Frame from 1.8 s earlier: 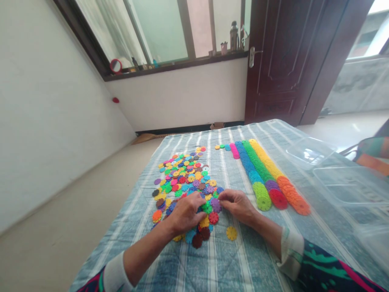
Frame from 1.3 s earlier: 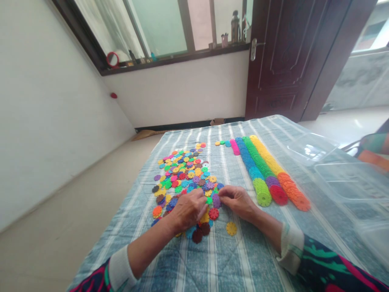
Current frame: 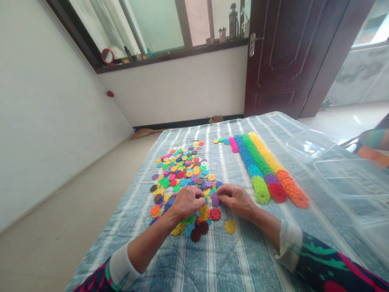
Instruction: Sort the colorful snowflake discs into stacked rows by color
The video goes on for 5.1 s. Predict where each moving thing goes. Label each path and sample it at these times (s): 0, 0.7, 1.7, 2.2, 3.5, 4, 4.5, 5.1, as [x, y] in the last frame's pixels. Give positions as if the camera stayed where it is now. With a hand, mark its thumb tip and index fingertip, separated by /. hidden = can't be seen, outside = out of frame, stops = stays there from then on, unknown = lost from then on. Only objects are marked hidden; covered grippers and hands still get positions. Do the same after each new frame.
green snowflake disc: [206, 193] [208, 191] [215, 155] [219, 139] stops
left hand: [201, 200]/[205, 204] [204, 192]/[208, 195] [212, 156]/[214, 157] [217, 139]/[219, 138] [214, 140]/[216, 141] [198, 159]/[200, 163] [199, 168]/[199, 170] [201, 169]/[199, 170]
right hand: [219, 197]/[215, 199] [219, 197]/[215, 200] [218, 198]/[212, 199] [217, 197]/[210, 198] [217, 196]/[210, 198] [218, 197]/[213, 199] [217, 196]/[216, 198] [220, 191]/[218, 191]

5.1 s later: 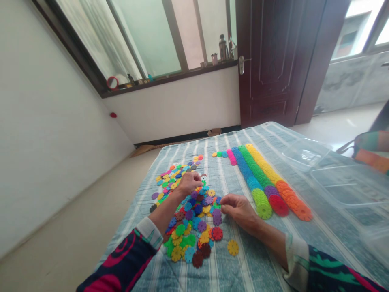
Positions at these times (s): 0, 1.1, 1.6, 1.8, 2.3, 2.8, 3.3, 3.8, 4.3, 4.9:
green snowflake disc: [215, 208] [215, 208] [221, 207] [221, 206] [223, 206] [223, 205] [224, 206] [225, 205] [225, 208] [215, 159]
left hand: [202, 185]/[201, 186] [217, 205]/[215, 205] [216, 206]/[218, 209] [217, 206]/[220, 206] [218, 203]/[220, 201] [218, 203]/[220, 202] [219, 204]/[222, 203] [221, 206]/[223, 205] [222, 208]/[221, 208] [214, 160]/[215, 160]
right hand: [222, 207]/[220, 208] [226, 207]/[218, 197] [227, 204]/[221, 197] [227, 204]/[222, 197] [228, 204]/[221, 197] [228, 204]/[221, 197] [228, 203]/[221, 196] [228, 203]/[221, 196] [228, 202]/[222, 196] [226, 204]/[219, 199]

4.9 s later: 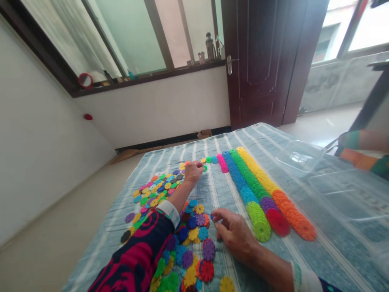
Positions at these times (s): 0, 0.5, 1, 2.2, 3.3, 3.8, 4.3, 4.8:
green snowflake disc: [205, 168] [210, 160] stops
green snowflake disc: hidden hidden hidden [169, 288] [169, 288] outside [183, 241] [205, 166]
left hand: [203, 169]/[205, 168] [207, 161]/[210, 160] [205, 161]/[207, 160] [177, 260]/[180, 269] outside outside [179, 243]/[181, 244] [204, 167]/[206, 166]
right hand: [218, 226]/[210, 219] [218, 229]/[209, 222] [218, 228]/[208, 221] [219, 227]/[214, 222] [218, 231]/[214, 226] [218, 231]/[212, 226] [217, 230]/[209, 229] [218, 231]/[208, 230]

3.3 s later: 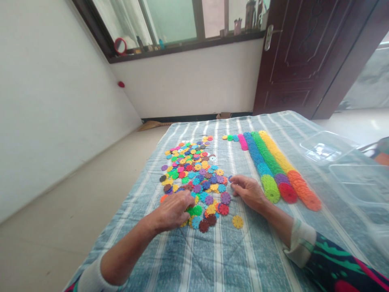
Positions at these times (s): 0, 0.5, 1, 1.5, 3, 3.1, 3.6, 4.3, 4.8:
green snowflake disc: [191, 210] [192, 212] [205, 185] [225, 139] [229, 137] stops
left hand: [183, 215]/[188, 214] [183, 217]/[186, 216] [202, 185]/[203, 187] [224, 140]/[225, 140] [216, 145]/[218, 148] [212, 150]/[214, 154] [198, 180]/[200, 184] [197, 186]/[197, 190] [201, 186]/[203, 190]

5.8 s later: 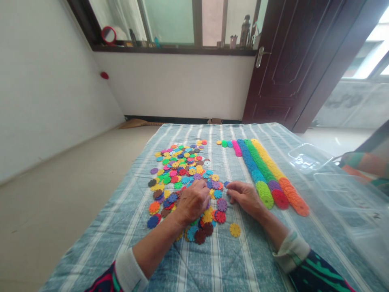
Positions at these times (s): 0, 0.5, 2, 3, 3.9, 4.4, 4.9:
yellow snowflake disc: [215, 178] [215, 178] [218, 170] [215, 155] [217, 142] stops
left hand: [209, 193]/[206, 198] [207, 181]/[206, 188] [217, 173]/[216, 172] [213, 157]/[214, 157] [214, 143]/[218, 141] stops

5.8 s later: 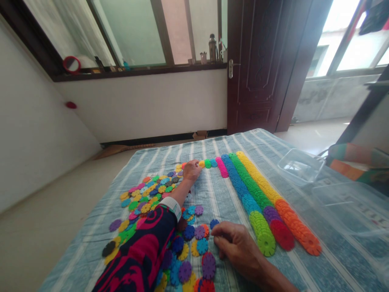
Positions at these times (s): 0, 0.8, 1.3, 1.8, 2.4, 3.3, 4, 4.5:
left hand: [198, 168]/[200, 164] [188, 200]/[190, 205] [184, 244]/[188, 252] [193, 249]/[195, 252] [165, 245]/[172, 244] outside outside [155, 278]/[168, 274]
right hand: [218, 241]/[209, 245] [217, 241]/[213, 241] [218, 241]/[215, 238] stops

